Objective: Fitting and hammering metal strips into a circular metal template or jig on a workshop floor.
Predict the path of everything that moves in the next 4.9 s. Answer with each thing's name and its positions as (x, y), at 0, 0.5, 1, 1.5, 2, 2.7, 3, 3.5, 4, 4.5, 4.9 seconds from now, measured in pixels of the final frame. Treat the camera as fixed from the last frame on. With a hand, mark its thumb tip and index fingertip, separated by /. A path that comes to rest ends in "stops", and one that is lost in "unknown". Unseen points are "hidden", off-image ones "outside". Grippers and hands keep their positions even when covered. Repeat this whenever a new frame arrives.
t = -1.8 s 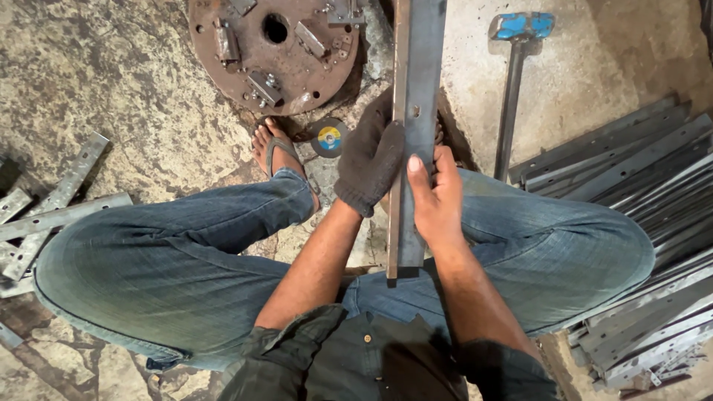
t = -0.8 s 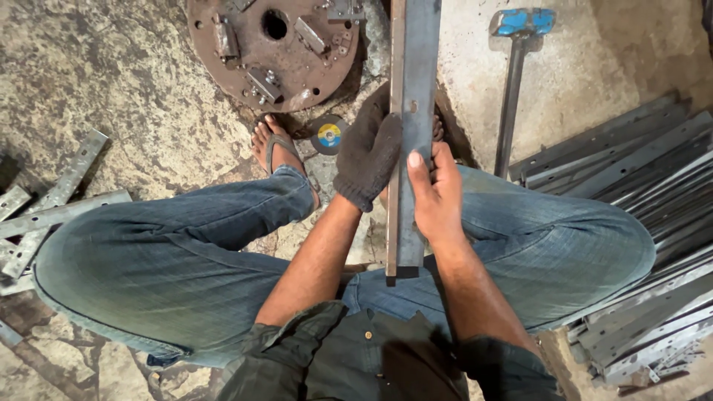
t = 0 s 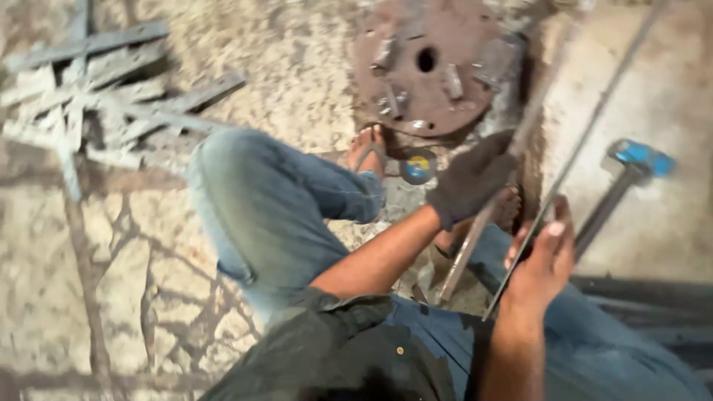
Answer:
flat grey slotted metal strip: (575, 156) (559, 166) (544, 191) (545, 193) (551, 193) (547, 193) (548, 195) (488, 130) (479, 136) (444, 106) (445, 107)
straight narrow steel bar: (515, 150) (527, 157) (531, 179) (531, 182) (536, 185) (534, 184) (514, 178) (470, 188) (463, 188) stops
blue-headed hammer with steel handle: (602, 212) (602, 212) (602, 212) (602, 212) (602, 212) (602, 212) (602, 212) (602, 212) (602, 212) (629, 238) (639, 223)
left hand: (510, 160)/(507, 133) (521, 169)/(520, 140) (527, 175)/(539, 150) (526, 179)/(539, 151) (528, 186)/(540, 155) (527, 186)/(538, 156) (512, 179)/(508, 165) (457, 192)/(448, 191) (436, 137)/(435, 117) (407, 128)/(391, 127) (407, 129)/(395, 127)
right hand: (557, 226)/(542, 205) (522, 222)/(545, 209) (522, 221)/(539, 207) (525, 221)/(543, 208) (531, 221)/(548, 207) (526, 221)/(542, 209) (528, 223)/(542, 212) (499, 206)/(510, 191) (504, 151)/(489, 132) (608, 249)/(651, 276) (620, 234)/(633, 247)

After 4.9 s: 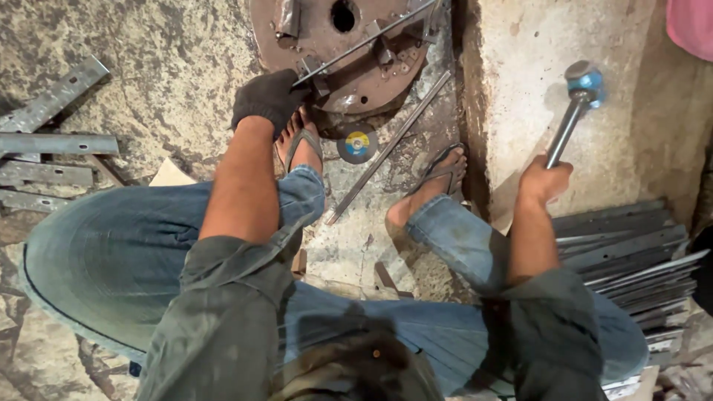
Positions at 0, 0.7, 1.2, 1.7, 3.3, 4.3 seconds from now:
flat grey slotted metal strip: (348, 53) (323, 62) (322, 52) (321, 61) (367, 73) (317, 62)
blue-headed hammer with steel handle: (559, 143) (398, 131) (418, 130) (409, 133) hidden (385, 132)
left hand: (308, 91)/(294, 89) (302, 88)/(294, 79) (303, 80)/(293, 78) (298, 89)/(294, 80) (340, 91)/(342, 82) (291, 78)/(292, 74)
right hand: (543, 157)/(555, 166) (394, 150)/(409, 146) (400, 160)/(414, 160) (393, 157)/(423, 139) unknown

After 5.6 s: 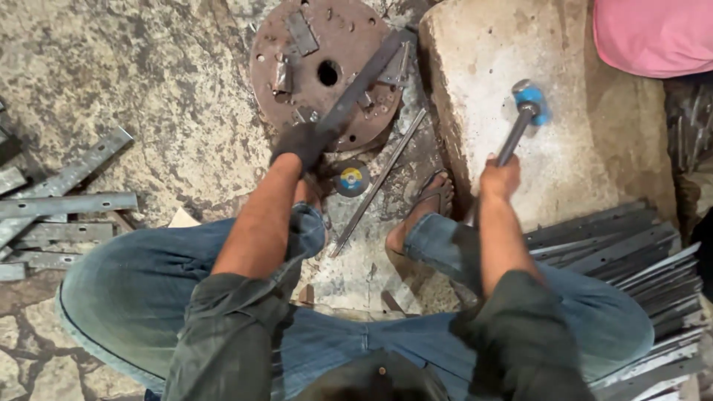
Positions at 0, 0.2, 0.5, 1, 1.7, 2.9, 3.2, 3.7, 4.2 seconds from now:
flat grey slotted metal strip: (350, 98) (353, 110) (407, 108) (531, 121) (472, 156) (472, 148) (477, 142) (472, 149) (472, 146)
straight narrow steel bar: (380, 182) (380, 182) (380, 182) (380, 182) (373, 157) (464, 146) stops
blue-headed hammer with steel handle: (506, 151) (518, 152) (525, 153) stops
left hand: (341, 130)/(321, 141) (350, 121)/(351, 150) (413, 119)/(426, 145) (434, 97)/(441, 145) (370, 177)/(365, 172) (455, 181)/(458, 150) (453, 184)/(459, 151) (456, 182)/(458, 150) (457, 179)/(459, 151)
right hand: (492, 157)/(505, 157) (504, 159)/(520, 151) (420, 129)/(451, 95) (477, 144)/(513, 135) (485, 158)/(466, 138) (475, 150)/(470, 138) (484, 150)/(468, 136) stops

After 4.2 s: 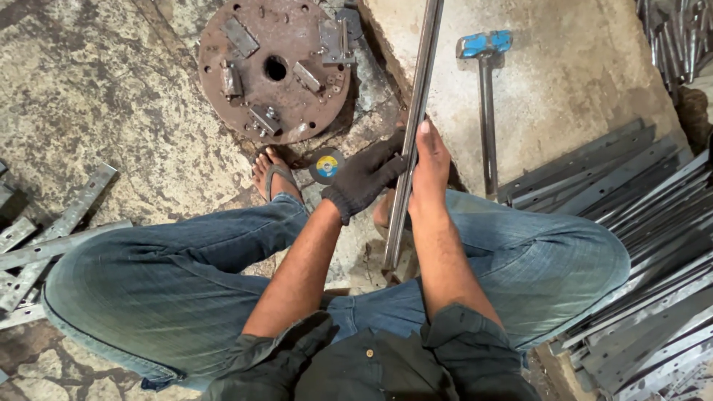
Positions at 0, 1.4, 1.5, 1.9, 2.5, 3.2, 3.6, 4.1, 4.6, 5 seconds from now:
flat grey slotted metal strip: (416, 125) (414, 150) (407, 156) (398, 143) (413, 120) (424, 103) (428, 106) (428, 108) (438, 102) (440, 100)
straight narrow steel bar: (410, 127) (369, 160) (358, 176) (356, 169) stops
blue-headed hammer with steel handle: (487, 111) (487, 111) (487, 111) (487, 111) (487, 111) (496, 89) (483, 99) (482, 93) (496, 101) (481, 117)
left hand: (406, 161)/(406, 133) (373, 181)/(365, 169) (363, 193)/(354, 184) (363, 172)/(378, 193) (383, 162)/(379, 161) (393, 140)/(389, 154) (396, 147)/(392, 158) (397, 150)/(394, 155) (420, 122)/(411, 133) (427, 116)/(413, 132)
right hand: (425, 125)/(412, 118) (402, 144)/(420, 131) (400, 146)/(420, 131) (403, 144)/(411, 129) (479, 121)/(507, 108) (484, 77)/(490, 96) (483, 82)/(478, 107) (480, 77)/(474, 106) (494, 87)/(484, 119) (473, 118)/(465, 146)

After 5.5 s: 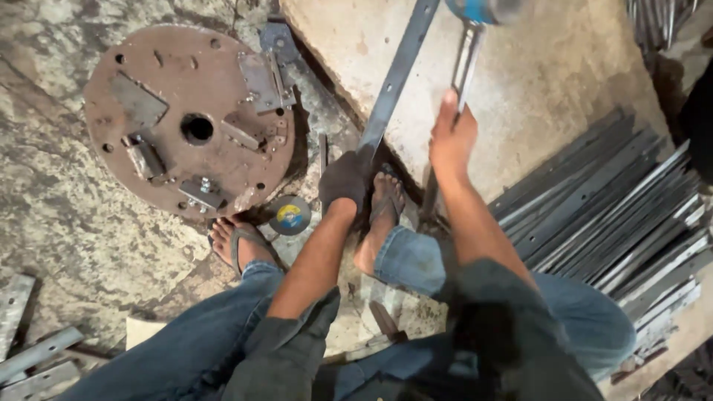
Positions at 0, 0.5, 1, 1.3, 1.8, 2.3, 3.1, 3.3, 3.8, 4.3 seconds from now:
flat grey slotted metal strip: (390, 92) (383, 100) (384, 99) (389, 86) (410, 86) (412, 82) (377, 99) (377, 99) (379, 102) (376, 108)
blue-headed hammer with steel handle: (455, 106) (430, 75) (442, 100) (435, 166) (425, 167) (426, 182) (439, 150) (523, 84) (457, 89) (459, 87)
left hand: (368, 151)/(358, 165) (362, 162)/(353, 174) (359, 158)/(349, 173) (365, 152)/(365, 171) (401, 115)/(440, 144) (408, 107)/(446, 132) (352, 164)/(343, 172) (351, 165)/(343, 176) (355, 169)/(347, 180) (357, 173)/(352, 179)
right hand: (444, 94)/(433, 121) (430, 48)/(422, 86) (441, 77)/(431, 113) (428, 148)/(421, 171) (425, 152)/(414, 156) (409, 168)/(406, 160) (424, 150)/(423, 168) (473, 99)/(461, 109) (442, 74)/(440, 86) (449, 62)/(448, 83)

